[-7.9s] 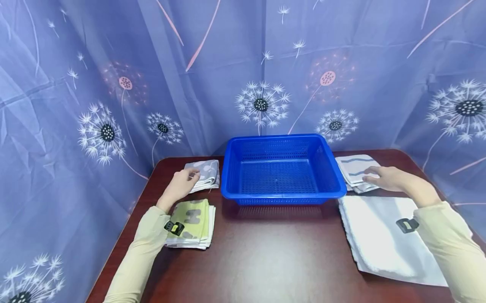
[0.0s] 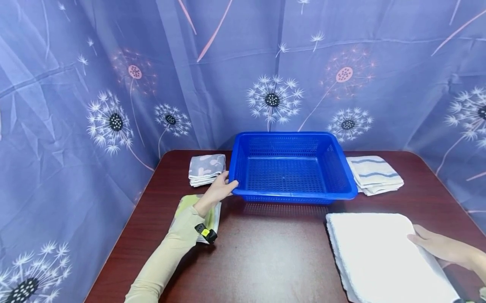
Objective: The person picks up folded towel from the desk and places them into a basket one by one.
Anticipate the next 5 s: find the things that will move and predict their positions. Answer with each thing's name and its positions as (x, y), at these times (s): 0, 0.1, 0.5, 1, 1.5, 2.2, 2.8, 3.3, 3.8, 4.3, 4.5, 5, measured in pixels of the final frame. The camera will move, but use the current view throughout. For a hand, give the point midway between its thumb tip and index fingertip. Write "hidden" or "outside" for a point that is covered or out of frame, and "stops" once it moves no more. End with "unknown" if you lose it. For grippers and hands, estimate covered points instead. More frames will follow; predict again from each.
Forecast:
folded white towel: hidden (383, 257) (377, 256) (371, 256) (363, 256) (353, 256) (343, 257) (334, 257) (325, 257) (316, 257) (312, 256) (305, 255)

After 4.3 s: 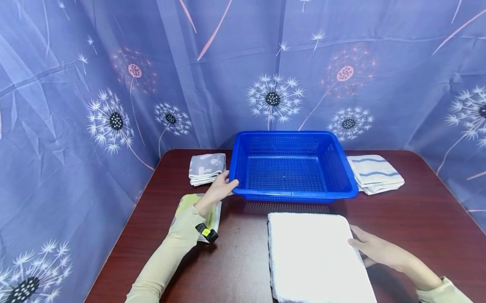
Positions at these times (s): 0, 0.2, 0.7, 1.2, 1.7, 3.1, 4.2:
folded white towel: (317, 256) (313, 255) (306, 254) (302, 254) (298, 253) stops
left hand: (240, 177) (240, 177) (240, 177) (240, 177) (240, 177) (245, 214) (258, 224)
right hand: (350, 230) (347, 230) (340, 230) (336, 230) (333, 229) (331, 228) (327, 227)

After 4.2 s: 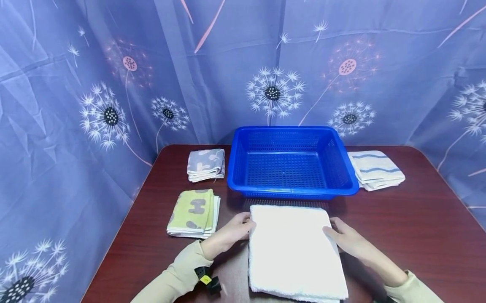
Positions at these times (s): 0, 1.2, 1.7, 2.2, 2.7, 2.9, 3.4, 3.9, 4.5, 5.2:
folded white towel: (295, 249) (292, 248) (292, 244) (292, 244) (293, 244) (293, 243) (294, 244) (295, 243) stops
left hand: (257, 221) (254, 213) (254, 207) (254, 206) (254, 205) (253, 204) (252, 202) (253, 201) (255, 199) (252, 196)
right hand: (327, 225) (322, 217) (325, 213) (326, 212) (327, 211) stops

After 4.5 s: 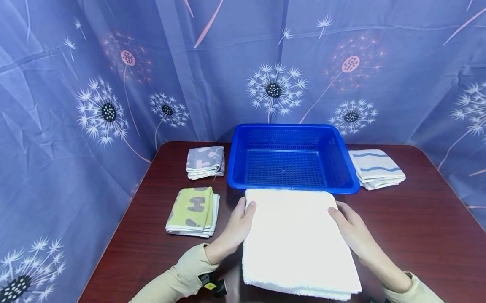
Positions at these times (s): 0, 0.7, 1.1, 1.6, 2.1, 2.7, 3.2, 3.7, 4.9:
folded white towel: (297, 240) (297, 239) (296, 235) (296, 232) (295, 226) (294, 217) (293, 209) (295, 203) (296, 184)
left hand: (255, 198) (252, 195) (254, 190) (252, 186) (252, 184) (253, 177) (256, 171) (257, 168) (257, 159)
right hand: (334, 205) (335, 202) (334, 198) (335, 194) (334, 190) (334, 182) (333, 175) (334, 171) (331, 161)

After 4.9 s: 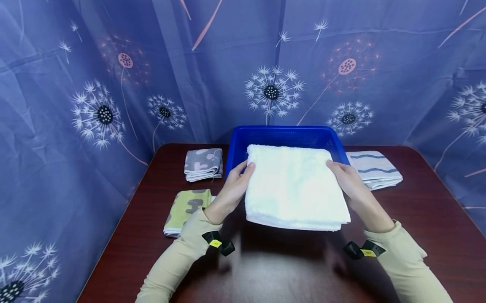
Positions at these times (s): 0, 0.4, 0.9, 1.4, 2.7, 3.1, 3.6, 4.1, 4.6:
folded white towel: (294, 186) (293, 182) (292, 176) (291, 172) (289, 160) (288, 159) (287, 158) (284, 159) (284, 162)
left hand: (255, 161) (260, 166) (260, 162) (260, 157) (256, 148) (256, 147) (257, 143) (253, 146) (256, 152)
right hand: (329, 163) (326, 163) (324, 160) (322, 156) (320, 144) (317, 144) (316, 141) (311, 143) (311, 144)

